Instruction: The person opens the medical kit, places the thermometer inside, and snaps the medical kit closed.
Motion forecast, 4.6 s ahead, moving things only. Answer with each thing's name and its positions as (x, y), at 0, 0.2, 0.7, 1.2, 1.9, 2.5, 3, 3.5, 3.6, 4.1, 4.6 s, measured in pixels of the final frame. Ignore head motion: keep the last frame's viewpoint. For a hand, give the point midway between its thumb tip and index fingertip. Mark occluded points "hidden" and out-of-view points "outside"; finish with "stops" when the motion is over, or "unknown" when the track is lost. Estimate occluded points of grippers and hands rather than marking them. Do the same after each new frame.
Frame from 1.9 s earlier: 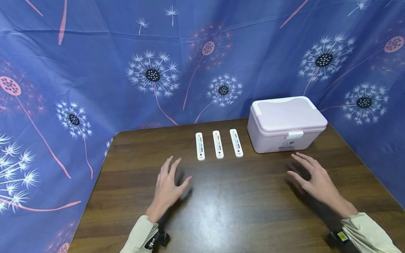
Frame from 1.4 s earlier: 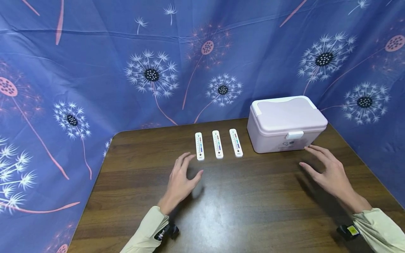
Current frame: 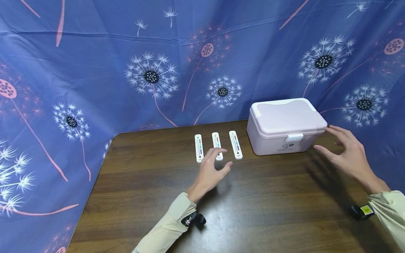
left hand: (234, 158) (239, 158) (250, 155) (260, 150) (275, 146) (286, 146) (294, 142) (298, 140) stops
right hand: (328, 139) (329, 136) (330, 127) (326, 120) (319, 120) stops

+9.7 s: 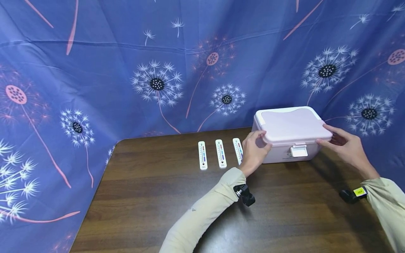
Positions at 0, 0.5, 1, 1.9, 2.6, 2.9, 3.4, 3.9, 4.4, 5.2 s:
pink medical kit box: (291, 136) (291, 137) (292, 135) (293, 135) (293, 135) (293, 134) (293, 134) (293, 133) (292, 131) (292, 128)
left hand: (274, 138) (274, 139) (275, 136) (276, 132) (276, 127) (277, 124) (276, 118) (276, 110) (274, 104) (273, 94)
right hand: (329, 134) (330, 135) (331, 131) (334, 128) (335, 123) (337, 119) (337, 111) (337, 104) (336, 97) (335, 86)

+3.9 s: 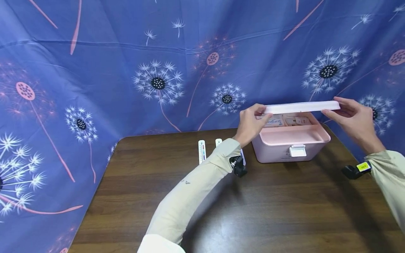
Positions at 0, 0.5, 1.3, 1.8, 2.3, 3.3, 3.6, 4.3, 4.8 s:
pink medical kit box: (292, 134) (290, 132) (290, 128) (289, 127) (290, 125) (290, 123) stops
left hand: (275, 110) (273, 105) (272, 95) (272, 87) (269, 83) (268, 79) (266, 82) (262, 89) (262, 93)
right hand: (337, 105) (336, 98) (335, 87) (331, 80) (326, 73) (317, 69) (318, 70) (313, 76) (312, 78)

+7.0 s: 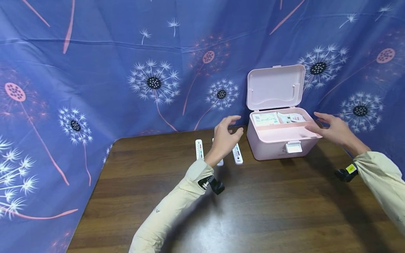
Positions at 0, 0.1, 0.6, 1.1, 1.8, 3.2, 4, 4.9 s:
white thermometer: (237, 151) (237, 151) (237, 151) (237, 151) (237, 151) (236, 149) (235, 147) (231, 141)
left hand: (246, 122) (244, 126) (237, 135) (237, 141) (239, 148) (243, 155) (243, 157) (232, 152)
right hand: (317, 119) (318, 122) (318, 127) stops

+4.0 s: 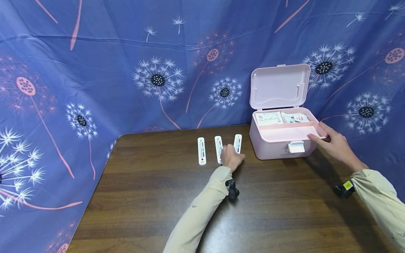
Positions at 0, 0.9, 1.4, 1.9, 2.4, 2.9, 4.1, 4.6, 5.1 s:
white thermometer: (237, 146) (233, 140) (234, 139) (235, 137) (236, 134) (241, 129) (247, 127) (252, 127) (260, 125)
left hand: (245, 156) (234, 151) (231, 149) (232, 147) (232, 141) (236, 137) (244, 133) (249, 132) (256, 130)

